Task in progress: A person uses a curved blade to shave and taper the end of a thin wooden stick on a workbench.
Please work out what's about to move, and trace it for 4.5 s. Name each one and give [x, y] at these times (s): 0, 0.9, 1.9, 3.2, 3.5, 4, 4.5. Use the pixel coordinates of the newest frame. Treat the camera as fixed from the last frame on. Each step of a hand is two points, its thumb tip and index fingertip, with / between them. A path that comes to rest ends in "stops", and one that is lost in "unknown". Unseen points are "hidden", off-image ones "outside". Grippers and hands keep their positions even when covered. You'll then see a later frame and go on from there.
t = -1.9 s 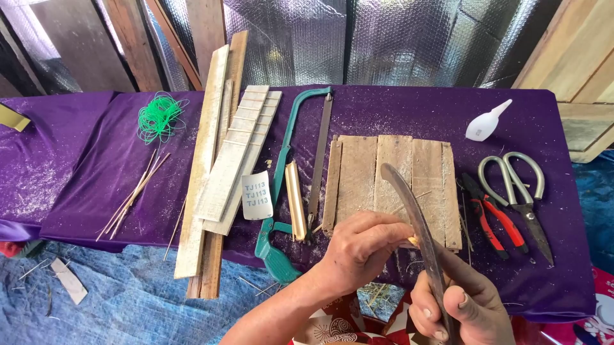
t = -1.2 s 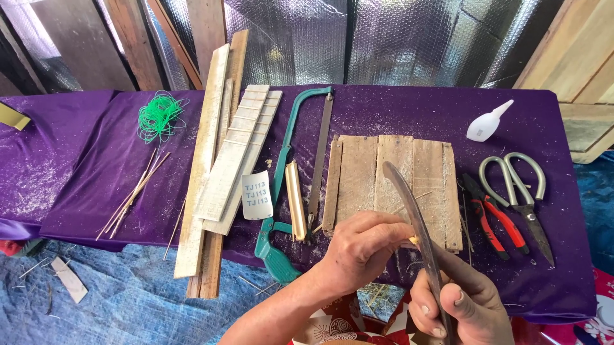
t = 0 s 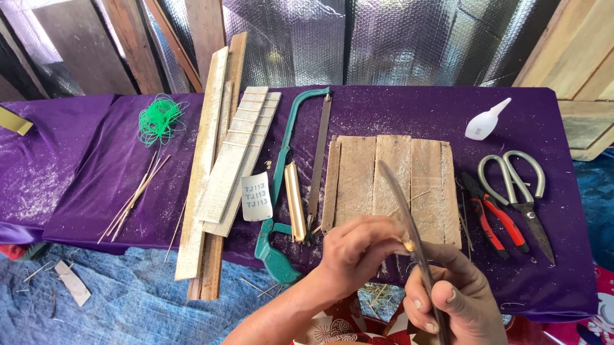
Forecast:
curved hooked blade: [414, 235] [394, 235] [394, 236] [393, 237] [396, 234] [393, 238] [382, 236]
thin wooden stick: [408, 245] [386, 228] [385, 227] [385, 228] [388, 224] [386, 228] [361, 246]
left hand: [408, 251]/[400, 232] [382, 230]/[382, 229] [376, 230]/[376, 229] [378, 229]/[378, 230] [382, 226]/[382, 227] [385, 234]/[377, 219] [350, 256]/[342, 251]
right hand: [445, 294]/[420, 247] [404, 247]/[390, 218] [410, 259]/[389, 219] [417, 272]/[391, 222] [406, 243]/[388, 219] [399, 245]/[383, 220] [392, 272]/[412, 220]

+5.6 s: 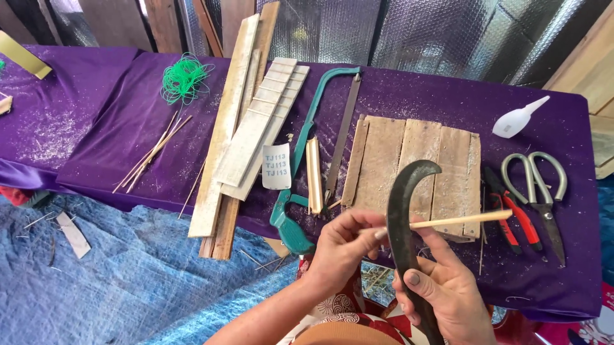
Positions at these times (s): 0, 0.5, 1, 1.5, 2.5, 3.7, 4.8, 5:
curved hooked blade: [400, 235] [389, 244] [386, 246] [415, 235] [417, 232] [386, 236] [435, 223] [418, 225]
thin wooden stick: [446, 222] [434, 231] [430, 235] [413, 233] [409, 217] [437, 217] [400, 232] [403, 224]
left hand: [382, 233]/[385, 224] [383, 248]/[386, 254] [373, 248]/[375, 251] [363, 245]/[372, 242] [369, 228]/[385, 222] [384, 224]/[408, 224] [375, 242]/[396, 227] [405, 222]/[411, 220]
right hand: [406, 272]/[414, 219] [396, 288]/[407, 226] [391, 290]/[404, 227] [414, 280]/[421, 228] [415, 271]/[427, 216] [392, 275]/[403, 216] [437, 259]/[438, 217] [421, 260]/[423, 212]

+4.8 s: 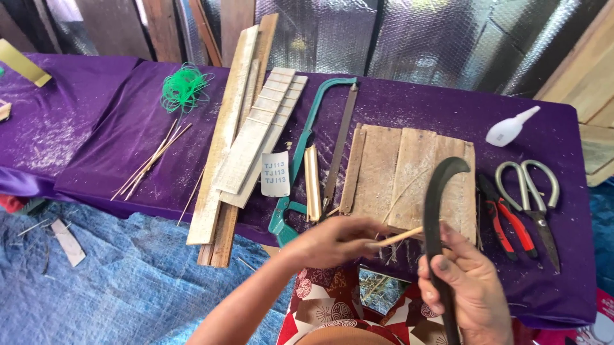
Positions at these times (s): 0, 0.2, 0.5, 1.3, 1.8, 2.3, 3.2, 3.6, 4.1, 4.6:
curved hooked blade: [432, 228] [415, 231] [476, 227] [463, 235] [458, 232] [454, 228] [452, 222] [448, 213] [441, 212] [427, 212]
thin wooden stick: [398, 238] [400, 229] [419, 229] [434, 232] [433, 230] [434, 231] [438, 236] [433, 224] [427, 221] [419, 209]
left hand: [374, 247]/[393, 232] [402, 227]/[409, 226] [410, 236]/[418, 227] [422, 234]/[430, 226] [423, 227]/[431, 223] [423, 226]/[430, 224] [427, 229]/[434, 229] [420, 221]/[424, 217] [416, 216]/[416, 214] [410, 207]/[409, 209]
right hand: [434, 263]/[434, 223] [419, 264]/[420, 218] [478, 305]/[463, 216] [477, 310]/[453, 226] [470, 304]/[448, 229] [462, 305]/[453, 227] [462, 301]/[467, 241] [457, 277]/[439, 215] [452, 269]/[430, 210] [433, 250]/[414, 208]

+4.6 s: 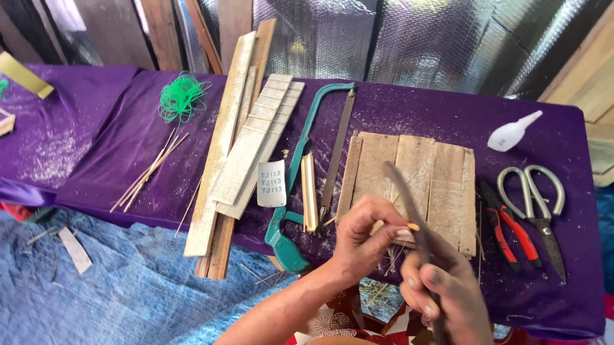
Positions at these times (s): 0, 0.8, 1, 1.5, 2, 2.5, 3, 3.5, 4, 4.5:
curved hooked blade: [420, 230] [397, 237] [419, 237] [447, 249] [502, 234] [511, 234] [478, 221] [439, 202] [431, 205] [428, 205]
thin wooden stick: [411, 227] [383, 205] [315, 159] [351, 247] [340, 194] [368, 193] [406, 191] [408, 207] stops
left hand: [401, 226]/[401, 228] [382, 207]/[386, 202] [313, 178]/[323, 163] [358, 244]/[398, 236] [347, 204]/[347, 209] [342, 198]/[344, 174] [407, 199]/[423, 181] [405, 215]/[410, 207] [408, 218]/[409, 208] [401, 213]/[413, 208]
right hand: [425, 272]/[407, 224] [395, 253]/[385, 215] [422, 266]/[405, 227] [459, 292]/[423, 269] [493, 244]/[482, 240] [500, 253]/[490, 241] [478, 284]/[466, 208] [435, 259]/[428, 201] [426, 265]/[419, 207] [423, 263]/[419, 202]

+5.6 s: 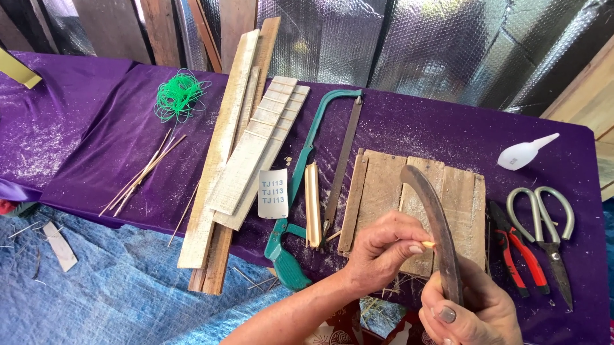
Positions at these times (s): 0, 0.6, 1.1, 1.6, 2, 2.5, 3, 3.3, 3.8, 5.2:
curved hooked blade: [444, 238] [443, 237] [439, 235] [441, 237] [437, 235] [435, 236] [433, 234] [429, 234] [432, 240] [482, 267]
thin wooden stick: [427, 245] [427, 248] [424, 248] [428, 251] [425, 251] [423, 253] [421, 251] [421, 257] [425, 257] [382, 237]
left hand: [421, 246]/[429, 240] [422, 251]/[429, 243] [420, 250]/[428, 244] [421, 252]/[430, 246] [419, 251]/[428, 247] [418, 251]/[423, 247] [415, 252]/[421, 246] [416, 256]/[420, 250] [421, 255]/[409, 254] [352, 202]/[360, 194]
right hand: [441, 308]/[439, 241] [438, 310]/[448, 247] [434, 306]/[445, 252] [432, 305]/[438, 256] [430, 305]/[439, 254] [427, 304]/[431, 251] [425, 303]/[432, 257] [423, 299]/[425, 253] [426, 293]/[417, 242] [518, 301]/[445, 264]

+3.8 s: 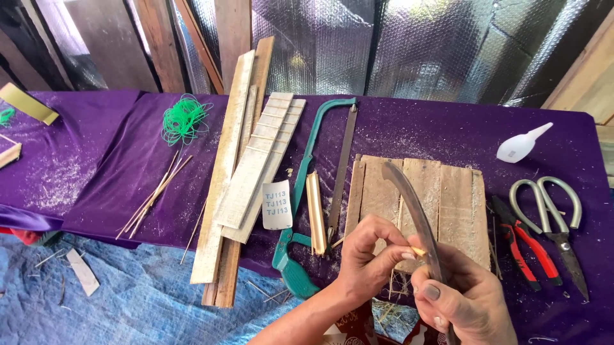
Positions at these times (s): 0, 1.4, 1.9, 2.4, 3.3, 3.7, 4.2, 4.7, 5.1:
curved hooked blade: [426, 235] [476, 257] [461, 257] [453, 248] [450, 263] [469, 275] [511, 274] [397, 285] [437, 277]
thin wooden stick: [417, 251] [374, 235] [410, 252] [400, 256] [425, 267] [438, 265] [449, 290] [463, 274] [448, 276]
left hand: [413, 249]/[403, 250] [343, 203]/[349, 195] [390, 235]/[392, 223] [394, 249]/[399, 230] [414, 264]/[427, 258] [423, 271]/[437, 262] [394, 300]/[408, 294] [397, 283]/[402, 294] [386, 287]/[401, 280]
right hand: [423, 287]/[412, 238] [511, 287]/[442, 258] [476, 284]/[430, 270] [470, 269]/[443, 251] outside/[443, 267] outside/[458, 262] [532, 330]/[493, 266] [410, 327]/[420, 255] [442, 321]/[446, 254]

